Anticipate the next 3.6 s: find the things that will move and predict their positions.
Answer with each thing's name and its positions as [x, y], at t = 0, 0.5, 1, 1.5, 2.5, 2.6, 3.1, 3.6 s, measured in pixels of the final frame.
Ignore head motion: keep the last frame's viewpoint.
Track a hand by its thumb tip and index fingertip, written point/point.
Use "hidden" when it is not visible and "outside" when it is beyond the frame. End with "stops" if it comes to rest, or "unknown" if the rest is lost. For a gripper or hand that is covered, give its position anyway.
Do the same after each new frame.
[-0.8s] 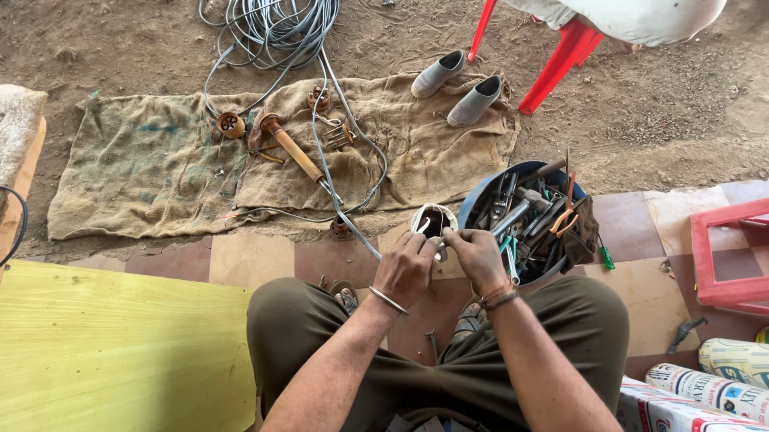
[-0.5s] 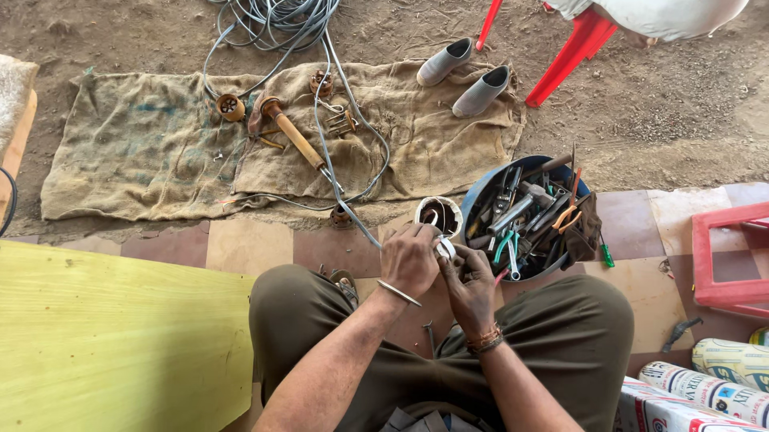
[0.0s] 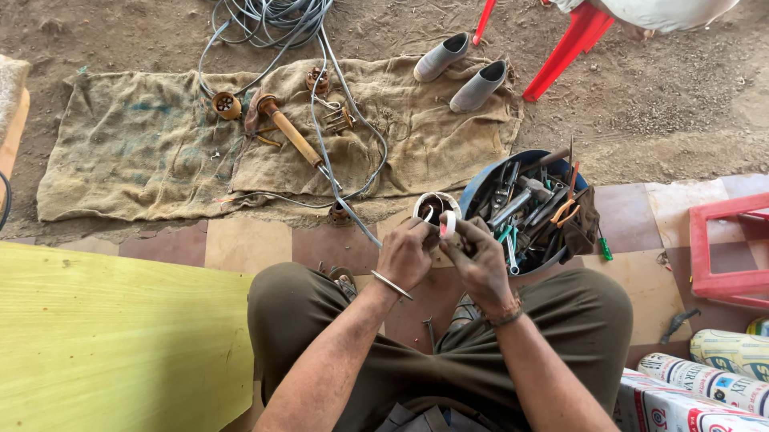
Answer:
white tape roll: [447, 226] [444, 227] [442, 246] [441, 214] [456, 231] [457, 222] [451, 222] [454, 237]
left hand: [432, 239]/[434, 235] [435, 237]/[434, 221] [431, 236]/[435, 232] [429, 236]/[429, 231] [439, 236]/[443, 227] [438, 236]/[442, 228] [438, 237]/[440, 221] [437, 237]/[437, 230]
right hand: [439, 244]/[440, 221] [430, 208]/[443, 233] [433, 260]/[438, 249] [434, 212]/[441, 213] [447, 246]/[449, 231] [444, 237]/[447, 216] [442, 206]/[445, 223] [446, 250]/[444, 235]

